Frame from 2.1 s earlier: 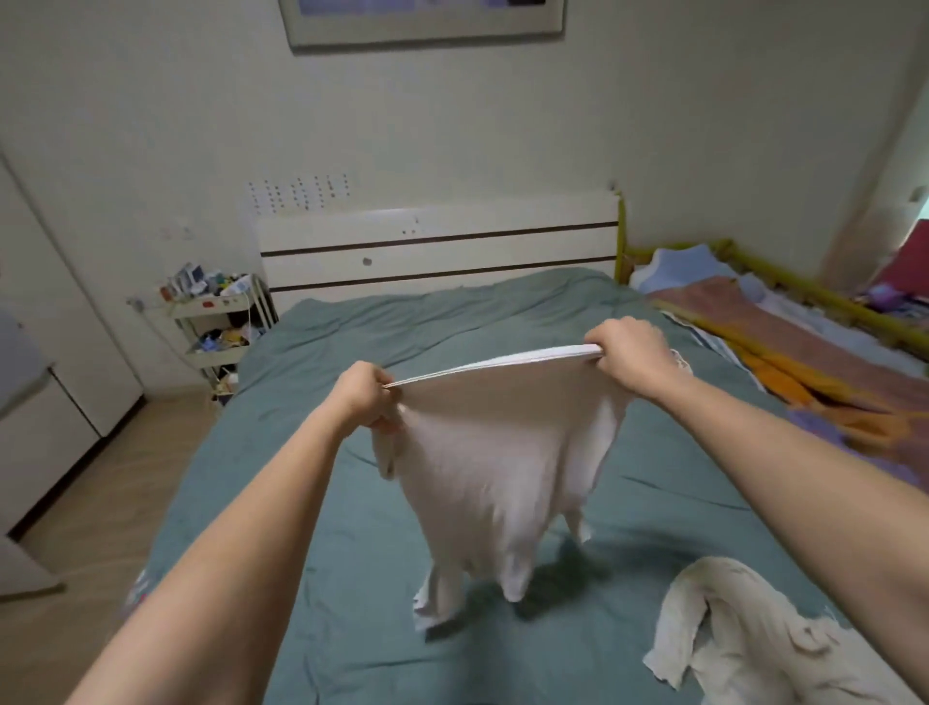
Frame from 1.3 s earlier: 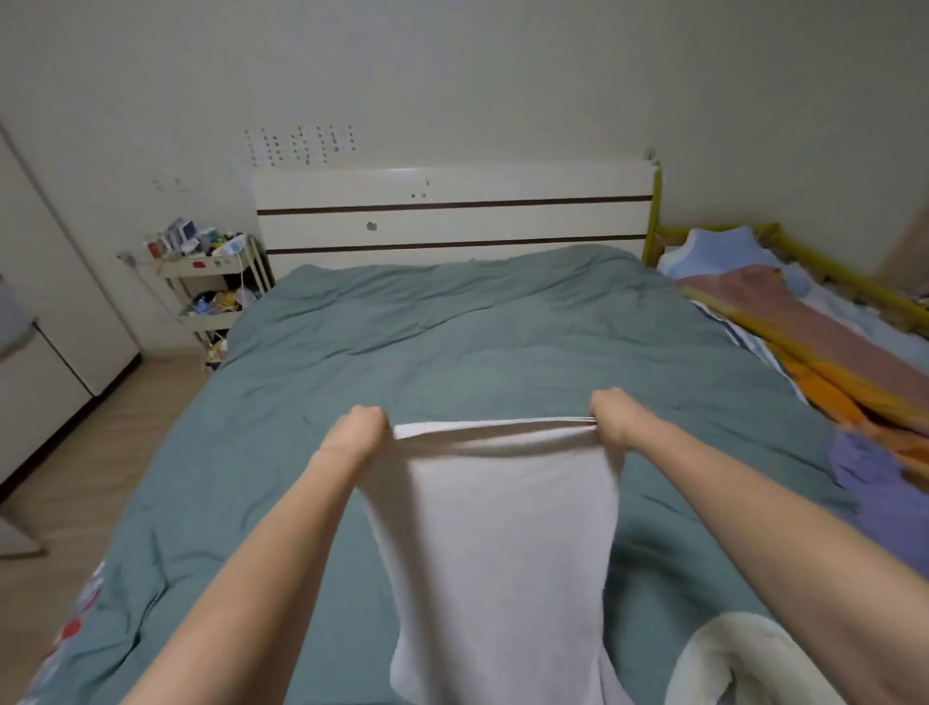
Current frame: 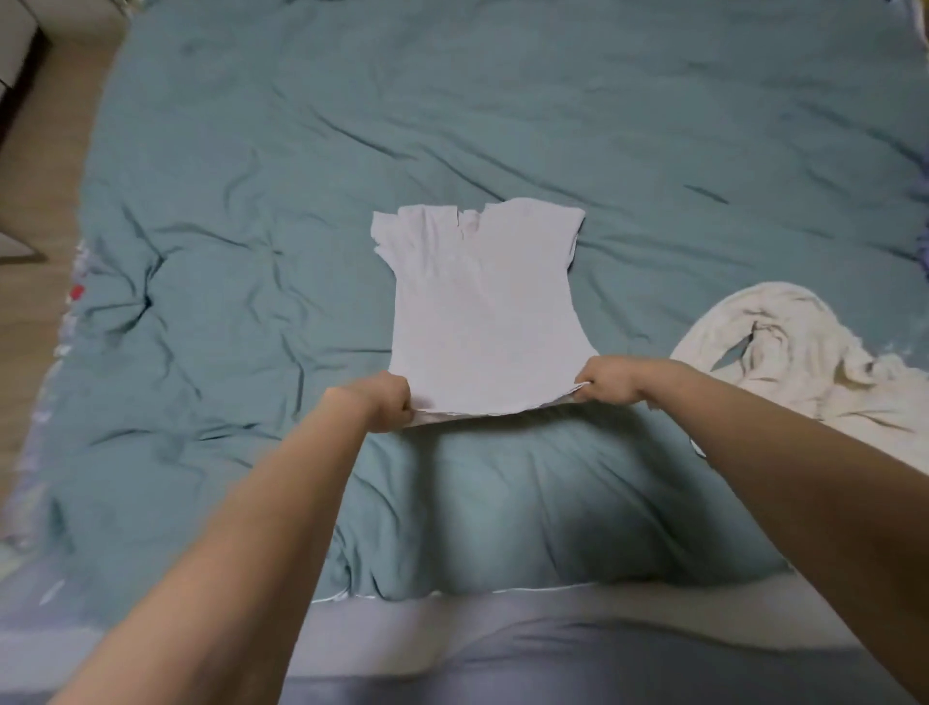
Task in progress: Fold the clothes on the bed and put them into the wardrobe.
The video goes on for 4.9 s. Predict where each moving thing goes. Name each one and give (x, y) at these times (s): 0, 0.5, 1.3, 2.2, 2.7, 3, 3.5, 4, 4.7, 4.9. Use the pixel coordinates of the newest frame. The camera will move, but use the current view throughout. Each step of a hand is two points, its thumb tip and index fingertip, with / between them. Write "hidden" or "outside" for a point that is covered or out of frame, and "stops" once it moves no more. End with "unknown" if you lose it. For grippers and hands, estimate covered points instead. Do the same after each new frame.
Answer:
left hand: (406, 411)/(393, 420) (395, 308)/(389, 313) (414, 227)/(399, 222) (381, 236)/(354, 247) (445, 200)/(427, 219) (433, 263)/(418, 246) (399, 241)/(380, 227) (440, 275)/(430, 249) (410, 228)/(408, 230) (404, 212)/(409, 221)
right hand: (579, 397)/(588, 403) (578, 278)/(576, 292) (553, 217)/(558, 215) (589, 223)/(596, 221) (529, 216)/(532, 221) (542, 247)/(539, 232) (554, 229)/(554, 209) (521, 270)/(522, 257) (545, 215)/(549, 213) (550, 209)/(556, 207)

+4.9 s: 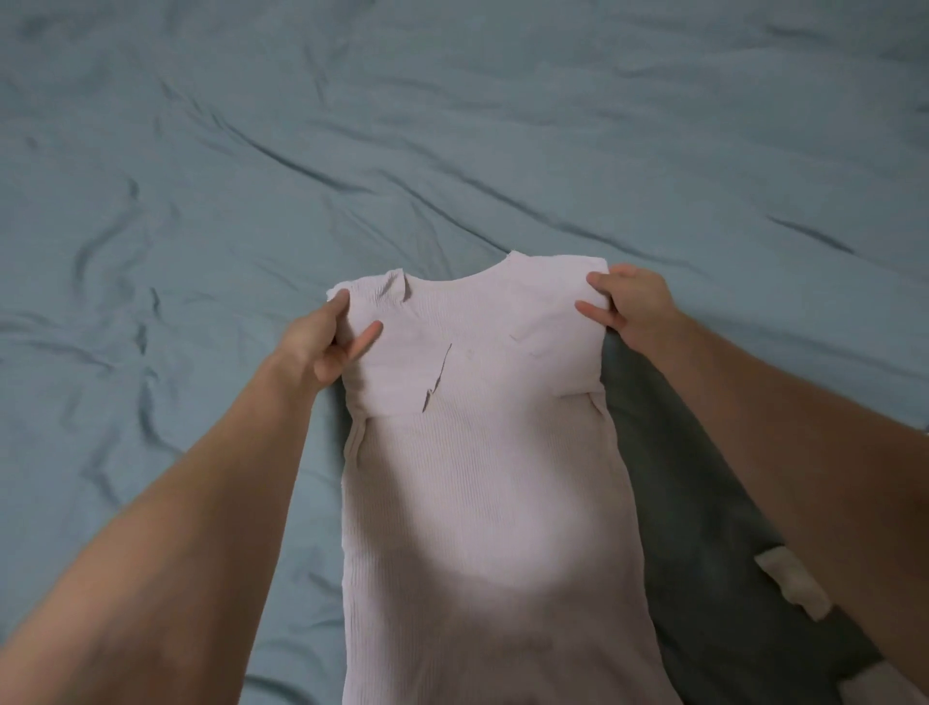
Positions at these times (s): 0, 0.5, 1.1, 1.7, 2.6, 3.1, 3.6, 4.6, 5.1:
white ribbed T-shirt: (486, 477) (509, 634) (508, 635) (501, 606) outside hidden hidden hidden hidden
left hand: (351, 293)/(362, 303) (347, 531)/(349, 617) (387, 692)/outside (391, 668)/(367, 675) unknown
right hand: (583, 280)/(595, 280) (664, 509)/(671, 523) outside (609, 634)/(625, 631) outside unknown

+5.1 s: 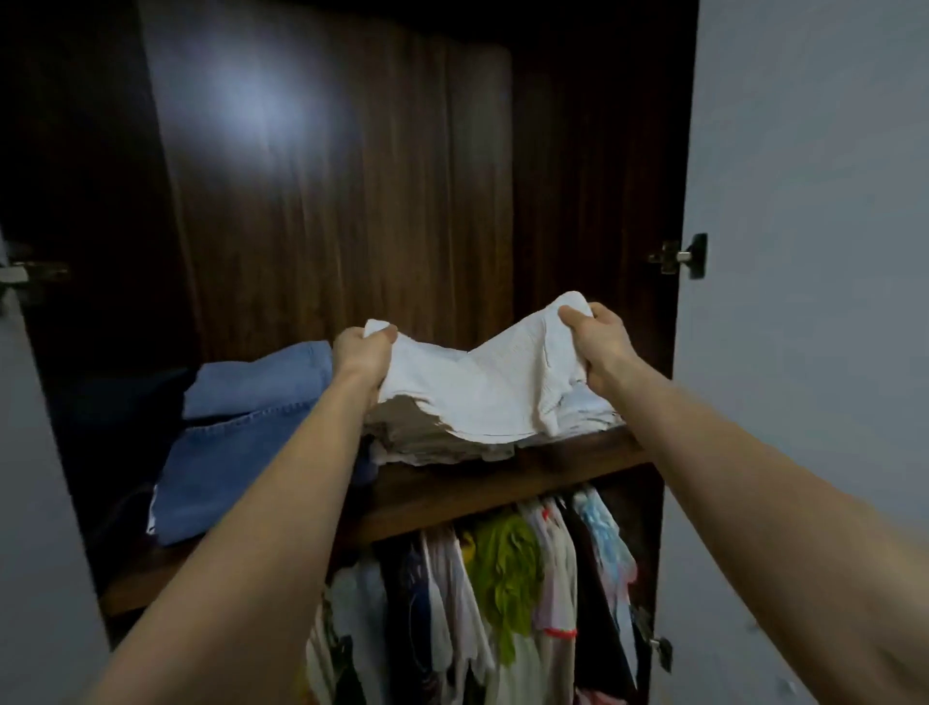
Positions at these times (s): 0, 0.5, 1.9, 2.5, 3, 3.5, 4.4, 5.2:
white ribbed T-shirt: (476, 390) (427, 306) (482, 359) hidden hidden hidden hidden hidden
left hand: (394, 328)/(388, 333) (374, 271)/(369, 277) (350, 386)/(337, 390) unknown
right hand: (564, 310)/(563, 312) (478, 272)/(478, 274) (406, 366)/(407, 376) unknown

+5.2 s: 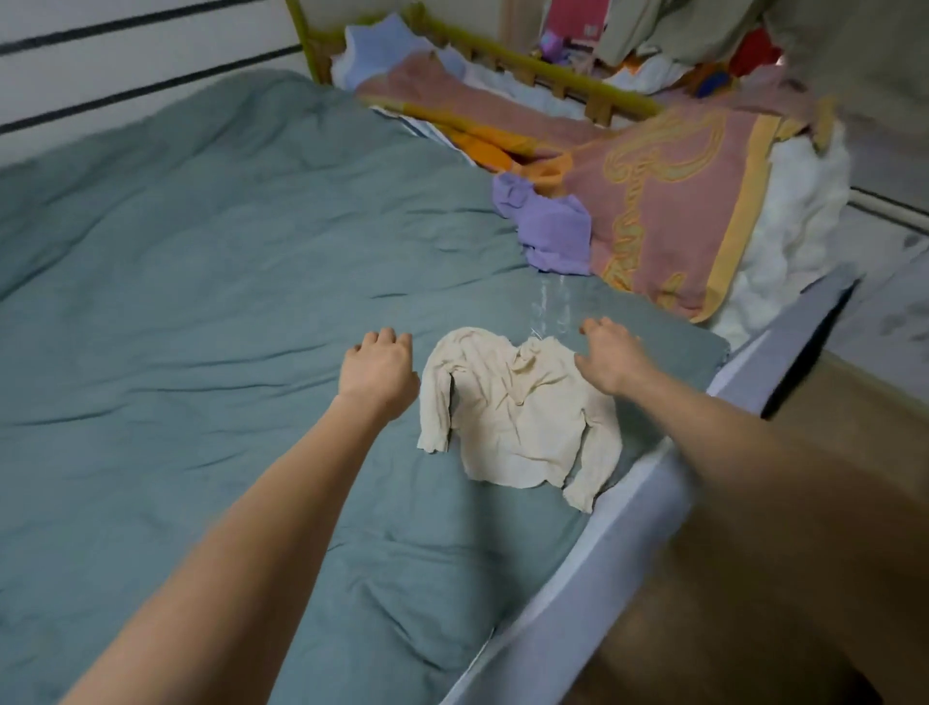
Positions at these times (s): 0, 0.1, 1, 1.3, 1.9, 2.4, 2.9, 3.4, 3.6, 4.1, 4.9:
cream long-sleeved blouse: (517, 411) (517, 411) (526, 367) (459, 279) (377, 300) (478, 310) (532, 369) (519, 357) (521, 355) (542, 305) (512, 379)
left hand: (412, 365)/(401, 340) (439, 354)/(427, 333) (464, 321)/(464, 312) (402, 269)/(369, 252) (255, 274)/(242, 290) (391, 327)/(387, 354) (415, 341)/(419, 341) (540, 317)/(517, 296) (548, 313)/(519, 292) (558, 325)/(526, 297) (424, 385)/(403, 382)
right hand: (578, 352)/(586, 329) (575, 341)/(578, 323) (532, 303)/(538, 298) (470, 217)/(485, 217) (427, 160)/(431, 179) (529, 205)/(545, 217) (522, 263)/(528, 272) (571, 316)/(573, 311) (586, 314)/(584, 312) (604, 248)/(591, 248) (497, 352)/(488, 342)

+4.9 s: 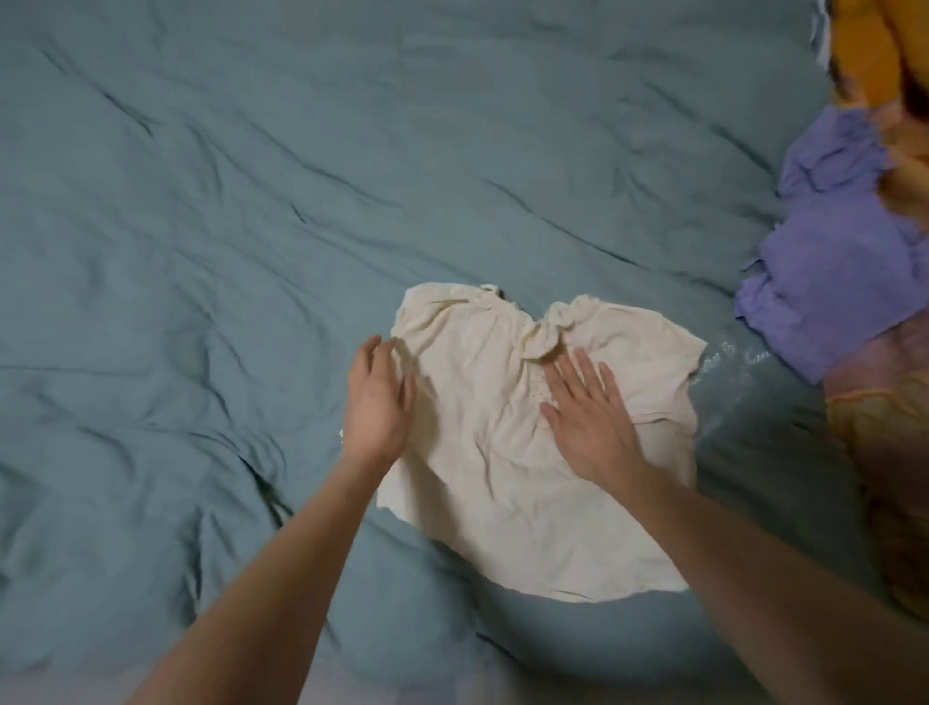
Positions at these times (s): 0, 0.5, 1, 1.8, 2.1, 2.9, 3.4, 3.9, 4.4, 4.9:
cream long-sleeved blouse: (534, 451) (537, 458) (530, 441) (523, 439) (543, 445) (541, 439) (582, 382) (577, 408) (562, 422) (573, 425)
left hand: (405, 375)/(389, 345) (368, 396)/(366, 395) (293, 354)/(287, 367) (466, 335)/(457, 316) (502, 361)/(517, 326) (509, 324)/(498, 285) (514, 276)/(530, 259) (471, 379)/(514, 356) (558, 384)/(565, 337) (536, 361)/(531, 353)
right hand: (546, 402)/(556, 371) (426, 316)/(429, 301) (428, 315)/(431, 299) (467, 280)/(464, 315) (563, 353)/(557, 348) (574, 356)/(589, 308) (688, 299)/(683, 277) (664, 455)/(624, 427) (586, 403)/(600, 362) (695, 428)/(705, 422)

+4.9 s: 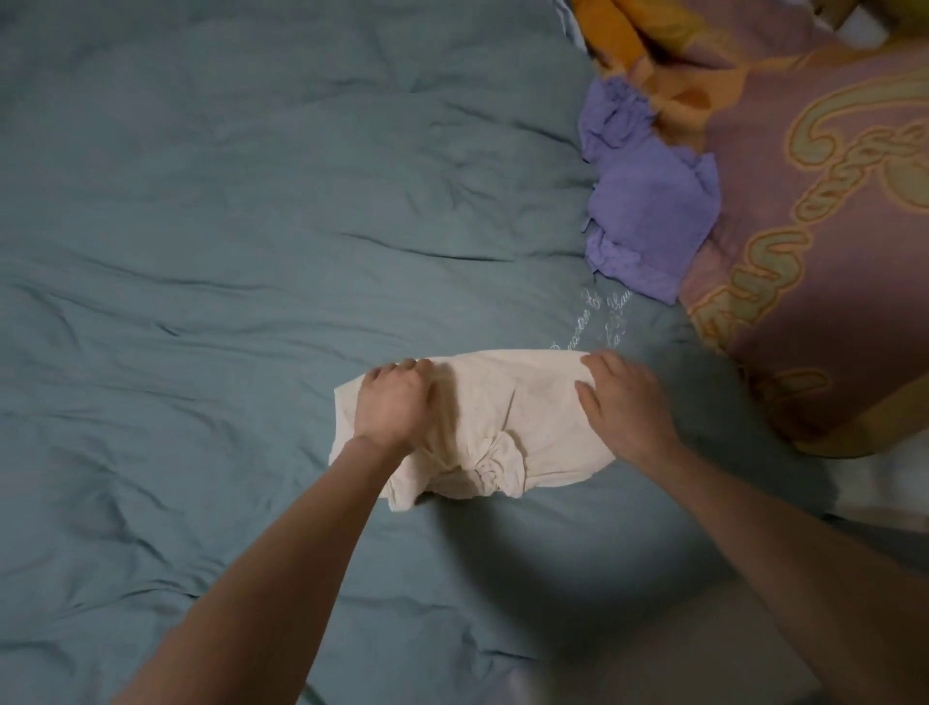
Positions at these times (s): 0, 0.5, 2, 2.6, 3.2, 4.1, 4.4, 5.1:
purple puff-sleeved top: (649, 201) (649, 201) (507, 206) (403, 322) (414, 284) (507, 478) (468, 383) (471, 394)
left hand: (429, 380)/(426, 374) (556, 267)/(545, 271) (422, 194)/(378, 118) (168, 322)/(154, 276) (173, 276)/(73, 257) (279, 347)/(194, 351) (280, 283)/(259, 298) (381, 373)/(367, 355)
right hand: (581, 381)/(590, 372) (680, 215)/(684, 214) (643, 156)/(645, 138) (644, 188)/(644, 193) (620, 225)/(693, 158) (694, 297)/(681, 255) (603, 247)/(603, 246) (513, 328)/(522, 301)

